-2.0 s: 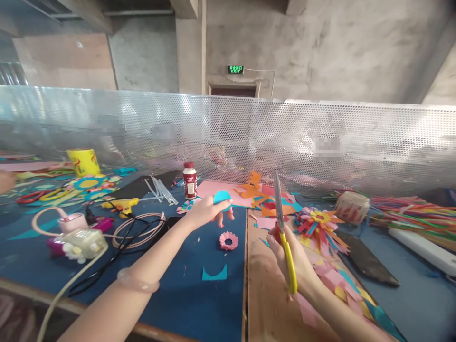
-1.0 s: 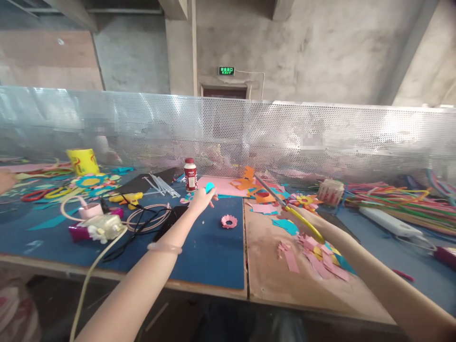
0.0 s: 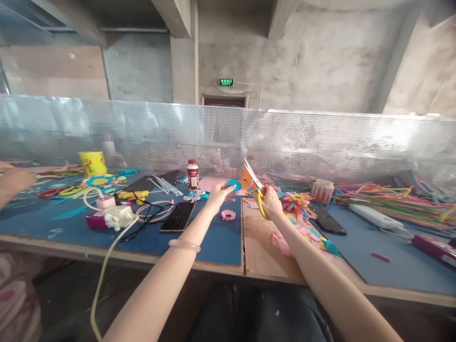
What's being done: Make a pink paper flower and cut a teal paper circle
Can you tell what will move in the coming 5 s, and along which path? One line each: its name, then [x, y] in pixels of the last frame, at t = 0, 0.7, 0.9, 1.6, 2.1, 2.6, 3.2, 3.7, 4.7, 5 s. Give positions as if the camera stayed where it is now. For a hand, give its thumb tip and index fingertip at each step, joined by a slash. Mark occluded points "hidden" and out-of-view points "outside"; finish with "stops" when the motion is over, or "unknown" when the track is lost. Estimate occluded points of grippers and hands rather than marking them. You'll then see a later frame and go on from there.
yellow-handled scissors: [259, 190] [253, 194] [252, 197] [251, 197] [254, 196] [259, 193] [265, 192] [266, 196] [263, 197] [261, 198]
teal paper circle: [234, 185] [228, 183] [227, 182] [230, 183] [230, 182] [236, 178] [236, 181] [241, 181] [241, 179] [238, 177]
left hand: [236, 186]/[237, 185] [232, 183]/[230, 181] [230, 182]/[228, 181] [234, 183]/[232, 184] [234, 182]/[231, 183] [242, 179]/[240, 179] [239, 181]/[237, 181] [246, 182]/[240, 185] [244, 180]/[237, 184] [241, 176]/[237, 180]
right hand: [256, 193]/[262, 192] [253, 199]/[257, 200] [252, 201]/[255, 202] [250, 202]/[254, 200] [252, 203]/[257, 201] [260, 199]/[264, 195] [264, 197]/[271, 194] [264, 201]/[269, 197] [262, 202]/[265, 201] [259, 202]/[264, 208]

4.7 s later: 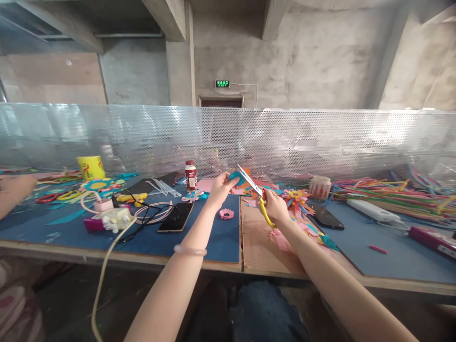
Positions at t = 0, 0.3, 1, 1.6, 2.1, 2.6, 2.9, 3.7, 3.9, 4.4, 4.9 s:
yellow-handled scissors: [260, 195] [258, 196] [256, 196] [254, 197] [260, 189] [250, 199] stops
teal paper circle: [237, 178] [233, 175] [231, 170] [228, 170] [234, 175] stops
left hand: [240, 178]/[233, 182] [236, 175]/[233, 178] [232, 170]/[232, 175] [231, 170]/[233, 179] [237, 176]/[235, 182] stops
right hand: [259, 200]/[262, 199] [256, 199]/[260, 206] [252, 201]/[257, 208] [249, 197]/[255, 210] [252, 193]/[251, 202] [242, 201]/[239, 209] [238, 204]/[238, 200] [239, 205]/[239, 201] [239, 205]/[239, 203] [245, 203]/[250, 212] [242, 202]/[245, 209]

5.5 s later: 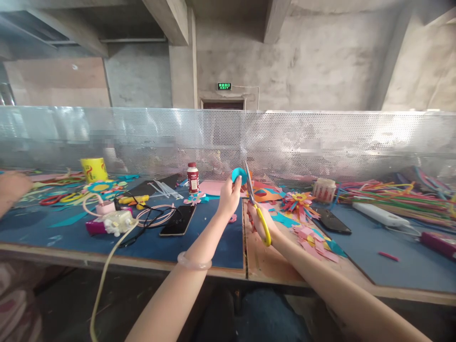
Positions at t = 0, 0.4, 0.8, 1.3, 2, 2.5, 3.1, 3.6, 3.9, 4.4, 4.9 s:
left hand: [241, 177]/[243, 185] [241, 177]/[241, 187] [238, 177]/[239, 188] [235, 176]/[237, 186] [236, 176]/[237, 181] [239, 176]/[239, 183] [240, 176]/[240, 182] [236, 175]/[235, 181] [236, 175]/[234, 181] [238, 176]/[235, 180] [238, 175]/[234, 184]

